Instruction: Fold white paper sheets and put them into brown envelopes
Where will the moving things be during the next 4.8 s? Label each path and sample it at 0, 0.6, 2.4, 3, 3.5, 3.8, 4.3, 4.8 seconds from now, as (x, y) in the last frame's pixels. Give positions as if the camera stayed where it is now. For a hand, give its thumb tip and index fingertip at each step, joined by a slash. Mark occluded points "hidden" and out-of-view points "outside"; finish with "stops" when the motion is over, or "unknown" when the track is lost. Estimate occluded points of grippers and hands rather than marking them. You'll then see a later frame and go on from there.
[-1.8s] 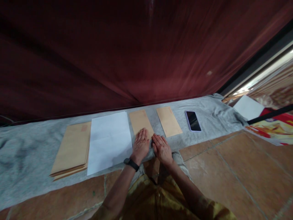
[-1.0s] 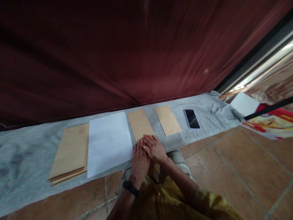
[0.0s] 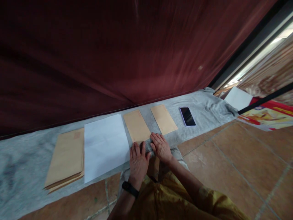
brown envelope: (137, 126) (137, 126) (142, 123) (142, 123) (163, 116) (164, 118) stops
left hand: (148, 152)/(143, 142) (147, 151)/(143, 142) (141, 148)/(134, 138) (146, 142)/(145, 140) (162, 131)/(161, 127) (163, 131)/(160, 126) stops
right hand: (151, 145)/(150, 136) (147, 146)/(144, 138) (154, 137)/(155, 138) (158, 137)/(159, 137) (178, 126)/(175, 126) stops

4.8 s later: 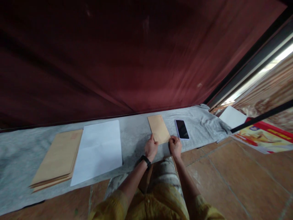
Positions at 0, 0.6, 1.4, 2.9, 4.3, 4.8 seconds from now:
left hand: (157, 143)/(154, 135) (133, 164)/(132, 153) (111, 172)/(108, 162) stops
right hand: (172, 139)/(170, 138) (171, 144)/(170, 140) (126, 161)/(120, 160) (123, 165)/(117, 158) stops

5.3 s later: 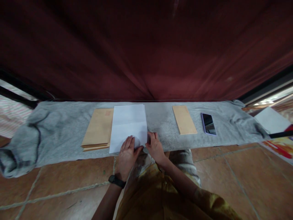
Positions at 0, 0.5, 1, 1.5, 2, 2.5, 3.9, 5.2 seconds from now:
white paper sheet: (129, 127) (129, 128) (134, 128) (142, 132) (146, 132) (152, 132) (157, 136) (160, 131)
left hand: (141, 147)/(136, 138) (139, 147)/(135, 138) (145, 150)/(145, 139) (150, 152)/(157, 144) (157, 157)/(161, 147) (155, 143)/(153, 132) (138, 132)/(138, 131) (147, 141)/(148, 140)
right hand: (148, 144)/(147, 134) (146, 135)/(144, 137) (152, 138)/(150, 138) (160, 139)/(159, 139) (161, 130)/(160, 130) (164, 128)/(162, 126) (172, 132)/(169, 130) (177, 141)/(175, 136)

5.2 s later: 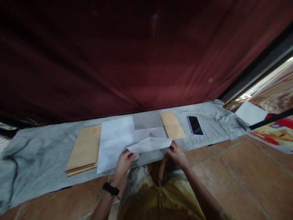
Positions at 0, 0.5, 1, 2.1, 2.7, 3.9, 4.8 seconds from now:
left hand: (137, 153)/(138, 152) (139, 151)/(139, 149) (138, 147)/(136, 150) (151, 147)/(151, 136) (150, 144)/(146, 135) (147, 144)/(141, 136) (146, 143)/(140, 135)
right hand: (168, 148)/(165, 143) (166, 147)/(165, 145) (166, 144)/(166, 143) (148, 145)/(147, 136) (154, 143)/(155, 135) (154, 143)/(155, 134) (164, 125)/(166, 118)

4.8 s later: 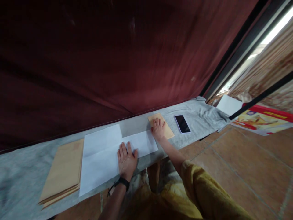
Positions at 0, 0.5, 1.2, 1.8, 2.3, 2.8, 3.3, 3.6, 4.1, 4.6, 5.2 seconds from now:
white paper sheet: (140, 144) (140, 144) (140, 144) (140, 144) (139, 145) (139, 145) (139, 145) (139, 145) (140, 145) (139, 145) (139, 135)
left hand: (136, 151)/(129, 143) (136, 151)/(129, 143) (136, 151)/(129, 143) (136, 151)/(129, 143) (136, 151)/(129, 143) (134, 152)/(128, 144) (145, 144)/(142, 136) (139, 147)/(133, 139) (130, 157)/(126, 148) (126, 153)/(123, 151) (122, 146)/(125, 143)
right hand: (153, 128)/(154, 120) (154, 129)/(155, 122) (156, 129)/(163, 119) (155, 129)/(162, 120) (144, 141)/(144, 132) (144, 147)/(143, 138) (146, 147)/(145, 138) (145, 147)/(145, 138) (145, 147)/(145, 138) (145, 147)/(146, 138) (145, 139)/(140, 136)

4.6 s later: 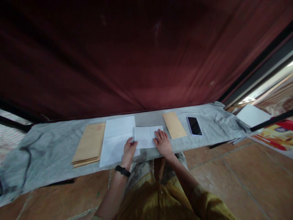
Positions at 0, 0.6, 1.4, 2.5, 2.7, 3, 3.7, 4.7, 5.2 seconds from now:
white paper sheet: (149, 137) (152, 127) (152, 134) stops
left hand: (138, 141)/(135, 139) (138, 133)/(139, 131) (141, 139)/(137, 131) (153, 135)/(153, 131) (153, 133)/(151, 128) (153, 132)/(151, 127) (153, 144)/(155, 139) (155, 138)/(153, 130) (154, 137)/(153, 129)
right hand: (155, 140)/(156, 132) (157, 132)/(153, 129) (158, 145)/(155, 142) (155, 151)/(152, 144) (155, 151)/(152, 144) (155, 151)/(151, 144) (156, 150)/(152, 145) (157, 152)/(152, 144) (157, 149)/(153, 142)

